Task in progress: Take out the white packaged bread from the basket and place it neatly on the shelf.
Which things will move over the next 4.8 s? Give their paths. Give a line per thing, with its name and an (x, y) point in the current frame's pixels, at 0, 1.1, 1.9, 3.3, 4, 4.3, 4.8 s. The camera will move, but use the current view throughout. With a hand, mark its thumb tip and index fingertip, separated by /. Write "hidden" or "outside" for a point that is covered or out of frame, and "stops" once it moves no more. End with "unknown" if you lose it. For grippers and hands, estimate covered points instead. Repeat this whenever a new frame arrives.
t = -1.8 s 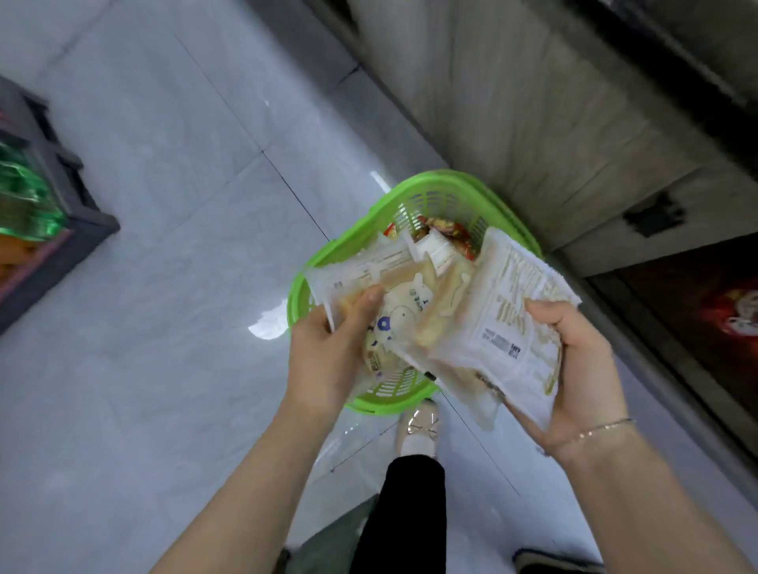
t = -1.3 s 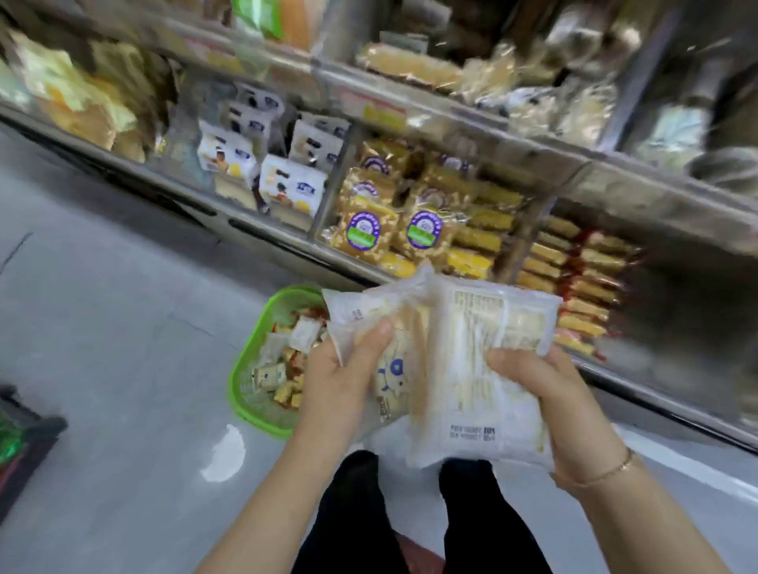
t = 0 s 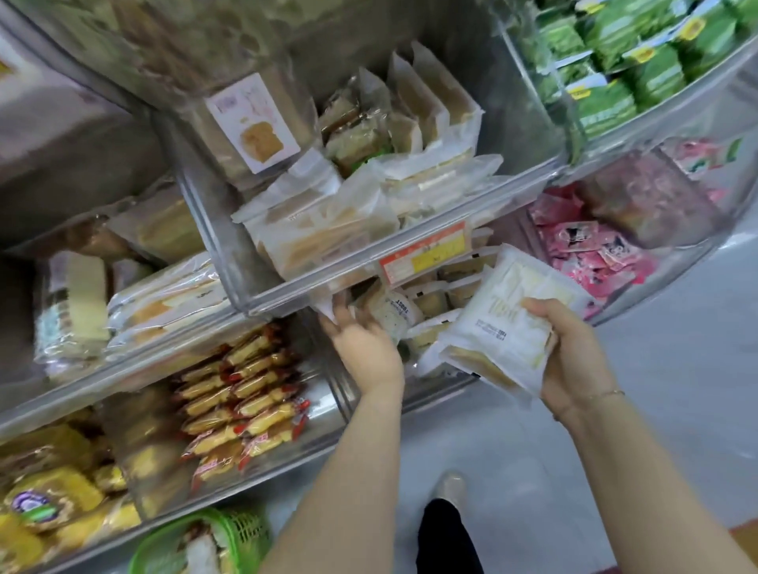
white toast packet: (512, 317) (514, 346) (534, 298) (463, 310) (475, 310) (469, 311) (472, 304)
white toast packet: (392, 310) (411, 315) stops
white toast packet: hidden (377, 320) (398, 370) stops
left hand: (360, 311)/(339, 290) (380, 357)/(345, 310) (504, 311)/(504, 288) (463, 272)/(463, 276) (469, 280)/(466, 271) (473, 289)/(480, 266) (471, 276)/(481, 270)
right hand: (515, 306)/(496, 295) (531, 339)/(567, 286) (553, 290)/(563, 274) (487, 299)/(465, 291) (485, 317)/(476, 293) (501, 305)/(483, 308) (495, 290)/(486, 297)

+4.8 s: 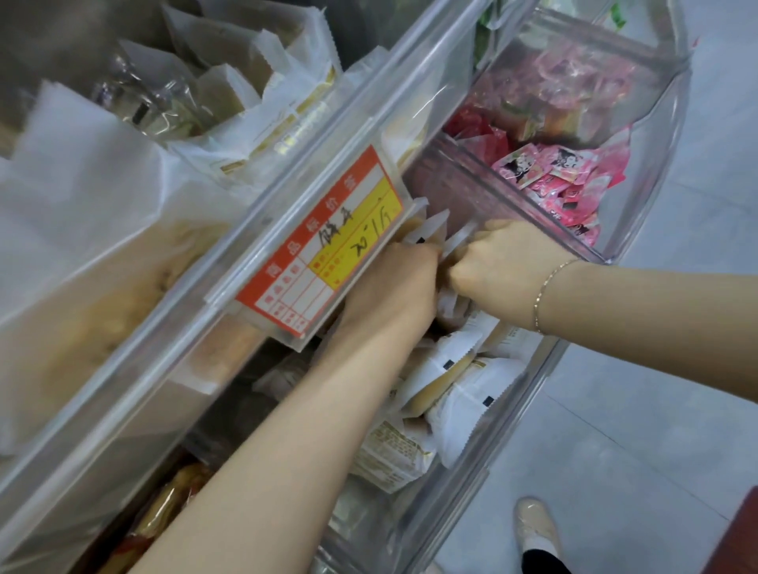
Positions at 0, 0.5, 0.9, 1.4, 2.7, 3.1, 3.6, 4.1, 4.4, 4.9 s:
white toast packet: (451, 302) (473, 285) (481, 275) (481, 280) (481, 280) (481, 280) hidden hidden hidden hidden
white toast packet: (369, 372) (369, 372) (369, 372) (369, 372) (457, 365) (574, 388) (544, 330) (419, 311) (473, 265) (513, 251)
white toast packet: (393, 450) (393, 450) (393, 450) (393, 450) (393, 450) (349, 478) (424, 267) hidden hidden hidden
white toast packet: (282, 376) (282, 376) (282, 376) (282, 376) (282, 376) (282, 376) (282, 376) (299, 374) (343, 421) (410, 269)
left hand: (429, 266)/(438, 252) (475, 295)/(453, 297) (480, 292)/(460, 294) (396, 411)/(341, 333) (377, 445)/(331, 371) (371, 476)/(333, 465) (421, 304)/(388, 298) (343, 390)/(311, 366) (314, 466)/(310, 370) (417, 284)/(389, 200)
right hand: (469, 269)/(463, 284) (505, 261)/(503, 283) (530, 283)/(506, 282) (428, 373)/(401, 345) (460, 296)/(454, 284) (494, 253)/(500, 310) (494, 195)/(506, 197) (464, 227)/(458, 240) (532, 234)/(525, 236) (581, 275)/(556, 236)

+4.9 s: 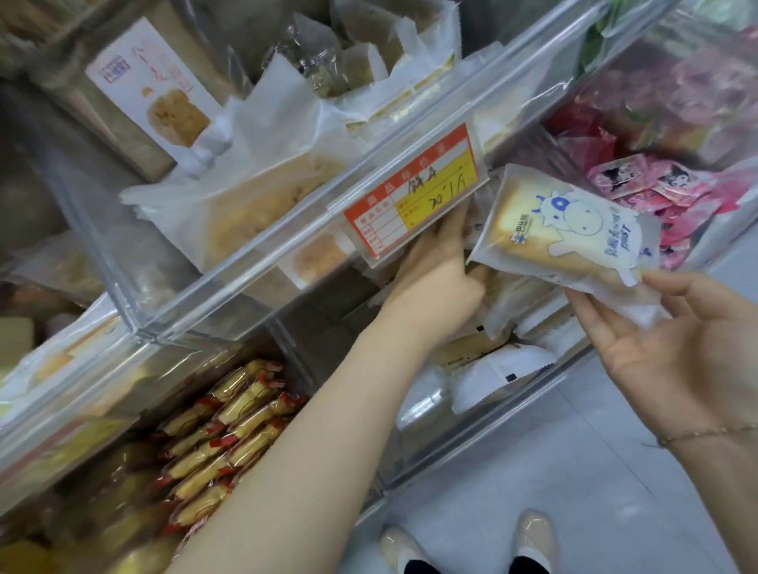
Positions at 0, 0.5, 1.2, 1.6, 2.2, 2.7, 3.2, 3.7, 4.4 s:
white toast packet: (568, 237) (389, 388) (372, 315) (375, 312) (336, 299) (322, 306) stops
white toast packet: hidden (491, 221) (491, 221) (491, 221) (491, 221) (485, 247) (395, 400) (379, 333) (378, 317)
white toast packet: (476, 243) (514, 279) (514, 279) (514, 279) (514, 279) (514, 279) (514, 279) (514, 279) (503, 271)
left hand: (479, 258)/(474, 179) (372, 405)/(362, 362) (337, 326)/(336, 282) (343, 304)/(343, 270) (389, 317)/(373, 243) (421, 283)/(432, 253) (355, 404)/(356, 366) (346, 346)/(339, 314) (346, 314)/(347, 282)
right hand: (633, 278)/(621, 238) (422, 452)/(432, 404) (384, 338)/(389, 334) (375, 315)/(374, 326) (430, 346)/(402, 329) (535, 245)/(522, 224) (420, 406)/(418, 371) (367, 422)/(375, 360) (496, 333)/(487, 257)

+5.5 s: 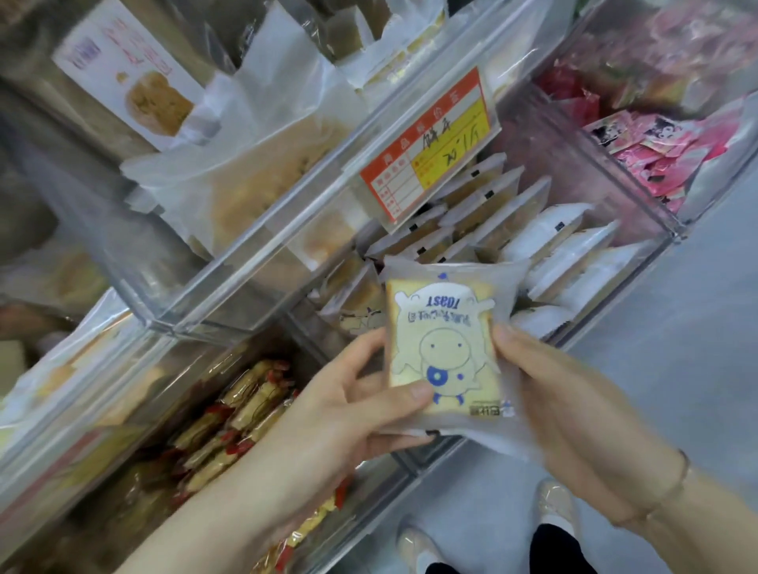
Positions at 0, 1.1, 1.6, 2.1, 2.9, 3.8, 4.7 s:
white toast packet: (448, 346) hidden (393, 316) (407, 329) (385, 332) stops

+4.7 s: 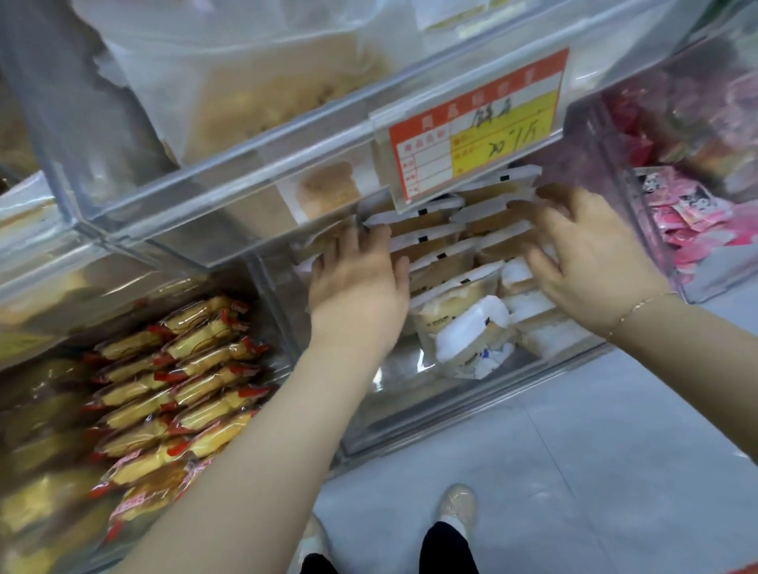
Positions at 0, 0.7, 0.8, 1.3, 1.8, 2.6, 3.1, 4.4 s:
white toast packet: (354, 312) (354, 312) (354, 312) (354, 312) (381, 325) (372, 323) hidden hidden
left hand: (396, 253)/(379, 224) (439, 243)/(445, 201) (440, 243)/(443, 195) (465, 252)/(448, 200) (348, 326)/(341, 252) (344, 284)/(364, 231) outside outside
right hand: (531, 242)/(527, 214) (506, 239)/(473, 202) (499, 243)/(462, 207) (534, 234)/(499, 192) (464, 349)/(441, 314) (459, 339)/(453, 316) outside outside

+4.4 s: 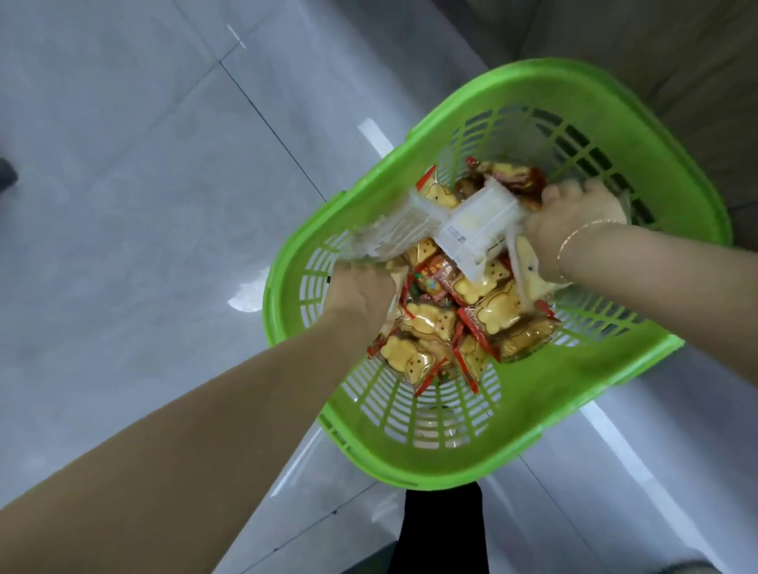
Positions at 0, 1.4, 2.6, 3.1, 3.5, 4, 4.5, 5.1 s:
white toast packet: (381, 296) (388, 332) hidden hidden hidden hidden hidden hidden
white toast packet: (397, 228) (407, 304) hidden hidden hidden hidden hidden hidden
white toast packet: (478, 225) (427, 250) hidden hidden hidden hidden hidden hidden
white toast packet: (535, 266) (490, 303) hidden hidden hidden hidden hidden hidden
left hand: (360, 298)/(372, 268) (399, 316)/(387, 306) unknown
right hand: (540, 254)/(535, 219) (450, 255)/(459, 251) unknown

